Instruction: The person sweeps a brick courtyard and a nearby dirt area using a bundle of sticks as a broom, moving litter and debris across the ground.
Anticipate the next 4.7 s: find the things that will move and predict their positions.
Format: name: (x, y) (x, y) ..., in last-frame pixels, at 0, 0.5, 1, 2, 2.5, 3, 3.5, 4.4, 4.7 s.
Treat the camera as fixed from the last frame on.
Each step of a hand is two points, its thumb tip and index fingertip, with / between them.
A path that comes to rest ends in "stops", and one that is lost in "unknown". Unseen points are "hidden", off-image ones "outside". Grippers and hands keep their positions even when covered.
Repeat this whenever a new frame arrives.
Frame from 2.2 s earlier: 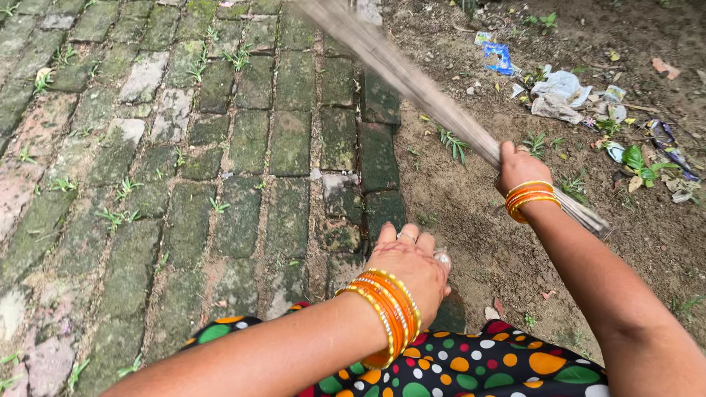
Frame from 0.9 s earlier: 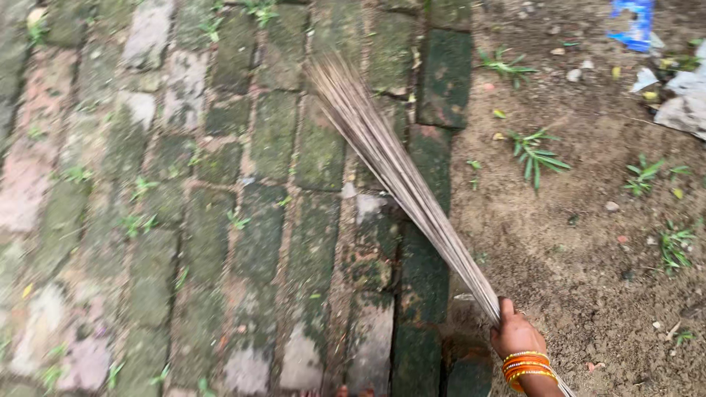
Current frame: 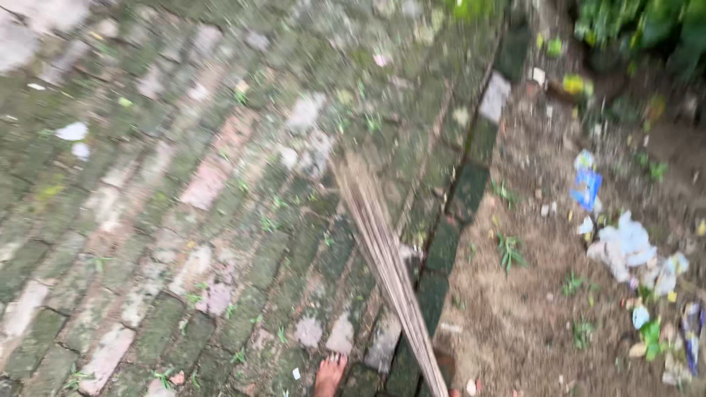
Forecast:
stick broom: (400, 258) (365, 261) (248, 191) outside outside outside outside outside outside
left hand: (344, 367)/(343, 355) outside (198, 231)/(216, 236) (107, 209)/(108, 213) outside outside outside outside outside

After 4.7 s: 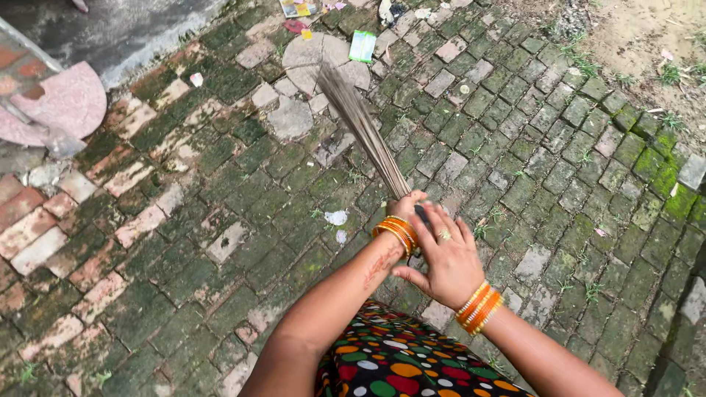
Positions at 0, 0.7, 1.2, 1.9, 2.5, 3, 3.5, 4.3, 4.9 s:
stick broom: (388, 174) (429, 179) (347, 279) (355, 281) (394, 249) (495, 253) (294, 348) (273, 303) (327, 206)
left hand: (420, 193)/(422, 198) (438, 233)/(420, 224) (369, 321)/(353, 318) (359, 336)/(347, 335) (331, 334)/(323, 334) (333, 335)/(323, 336) (312, 335)/(305, 340) (288, 315)/(288, 334) (301, 283)/(303, 288)
right hand: (396, 276)/(416, 214) (443, 239)/(439, 223) (408, 307)/(391, 286) (426, 325)/(418, 305) (433, 303)/(437, 301) (500, 307)/(508, 283) (363, 353)/(359, 338) (324, 322)/(321, 310) (385, 261)/(387, 260)

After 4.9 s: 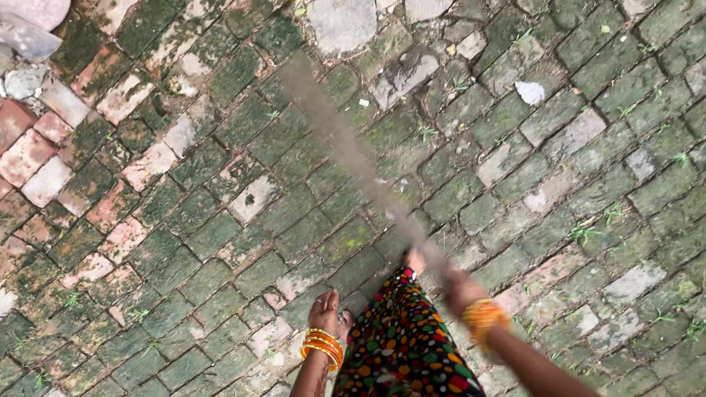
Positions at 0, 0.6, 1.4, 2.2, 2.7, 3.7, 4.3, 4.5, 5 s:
stick broom: (381, 193) (550, 123) (455, 106) (404, 71) (209, 78) outside outside (203, 42) outside
left hand: (335, 294)/(337, 297) (332, 264)/(332, 265) (260, 215)/(264, 219) (222, 216)/(236, 218) (235, 135)/(252, 143) (271, 53)/(262, 48) (229, 51)/(222, 40) (215, 62)/(212, 62) (252, 55)/(231, 30)
right hand: (447, 297)/(449, 287) (507, 206)/(539, 180) (425, 191)/(453, 172) (372, 136)/(388, 131) (260, 114)/(260, 92) (258, 85)/(276, 69) (219, 87)/(243, 68) (211, 100)/(227, 84) (236, 85)/(259, 68)

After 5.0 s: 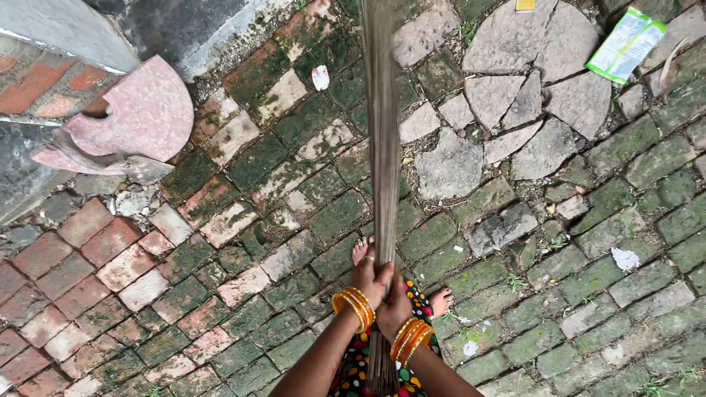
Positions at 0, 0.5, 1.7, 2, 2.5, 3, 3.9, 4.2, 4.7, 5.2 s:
stick broom: (384, 193) (344, 234) (407, 176) (346, 187) (478, 181) (569, 222) (547, 277) (604, 217) (528, 170) (355, 136)
small white and pink wrapper: (320, 77) (277, 69) hidden hidden hidden hidden hidden hidden hidden hidden
left hand: (389, 262)/(373, 240) (358, 279)/(348, 269) (402, 223)/(399, 215) (394, 226)/(377, 222) (497, 243)/(479, 231) (572, 291)/(545, 264) (562, 328)/(543, 321) (608, 285)/(587, 266) (526, 215)/(508, 212) (397, 163)/(384, 177)
right hand: (370, 288)/(389, 264) (347, 307)/(358, 280) (377, 245)/(394, 234) (387, 260)/(397, 229) (471, 262)/(496, 248) (534, 301)/(560, 293) (528, 345)/(538, 336) (561, 299)/(586, 284) (496, 216)/(510, 210) (404, 192)/(405, 165)

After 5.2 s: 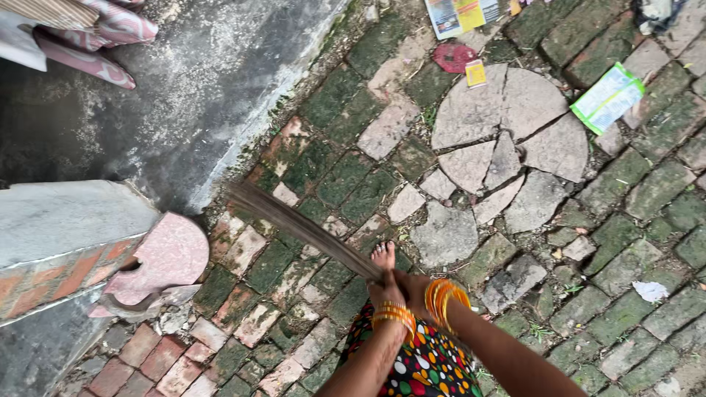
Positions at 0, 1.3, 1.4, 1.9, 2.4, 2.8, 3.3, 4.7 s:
stick broom: (342, 254) (454, 44) outside outside (467, 73) outside (531, 146) (583, 217)
newspaper piece: (461, 15) (461, 15) (461, 15) (461, 15) (461, 15) outside outside hidden
left hand: (385, 267)/(378, 276) (412, 174)/(405, 171) (429, 184)/(423, 179) (467, 158)/(466, 157) (429, 157)/(427, 169) (421, 154)/(412, 155) (426, 166)/(419, 174) (509, 173)/(497, 183)
right hand: (393, 309)/(390, 275) (497, 66)/(482, 34) (564, 28)/outside outside (500, 74)/(515, 91) (699, 82)/outside (595, 186)/(598, 195) (648, 275)/(648, 266)

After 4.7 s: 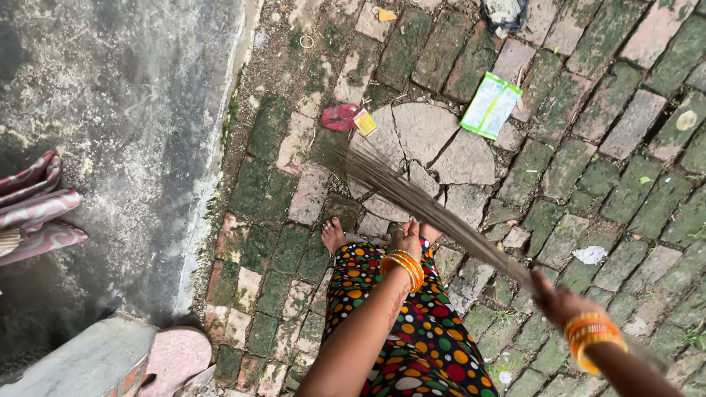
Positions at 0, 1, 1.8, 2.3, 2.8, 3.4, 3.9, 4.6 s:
stick broom: (480, 248) (499, 166) (411, 214) (439, 229) (500, 193) (547, 153) (458, 126) (449, 225)
red cloth scrap: (340, 117) (385, 64) (360, 69) (326, 75) (326, 75) (326, 75) outside hidden
small yellow matchbox: (364, 122) (408, 33) (329, 66) (329, 66) hidden hidden hidden hidden
left hand: (411, 221)/(410, 226) (526, 201)/(516, 196) (441, 233)/(434, 224) (463, 244)/(460, 251) (529, 253)/(511, 243) (462, 217)/(449, 204) (406, 227)/(395, 222) (379, 225)/(370, 218)
right hand: (534, 298)/(540, 281) (517, 238)/(536, 218) (440, 282)/(449, 249) (461, 282)/(468, 273) (518, 292)/(534, 268) (536, 214)/(553, 201) (480, 181)/(490, 183) (491, 251)/(489, 238)

